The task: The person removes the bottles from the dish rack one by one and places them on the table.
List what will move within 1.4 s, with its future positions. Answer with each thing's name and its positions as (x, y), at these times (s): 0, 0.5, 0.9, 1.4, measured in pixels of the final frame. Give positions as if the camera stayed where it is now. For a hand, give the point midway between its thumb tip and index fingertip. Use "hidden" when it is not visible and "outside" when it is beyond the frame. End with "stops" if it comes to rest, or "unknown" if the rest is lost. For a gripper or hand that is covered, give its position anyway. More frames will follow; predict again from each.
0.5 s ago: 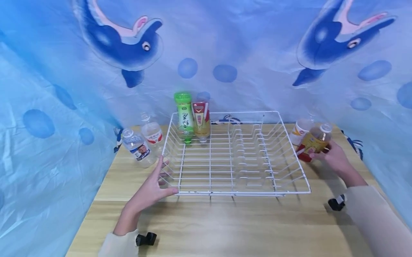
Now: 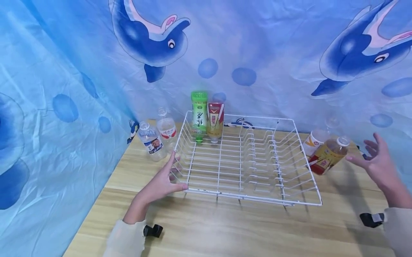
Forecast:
right hand: (361, 143) (321, 124) (276, 118) (244, 117)

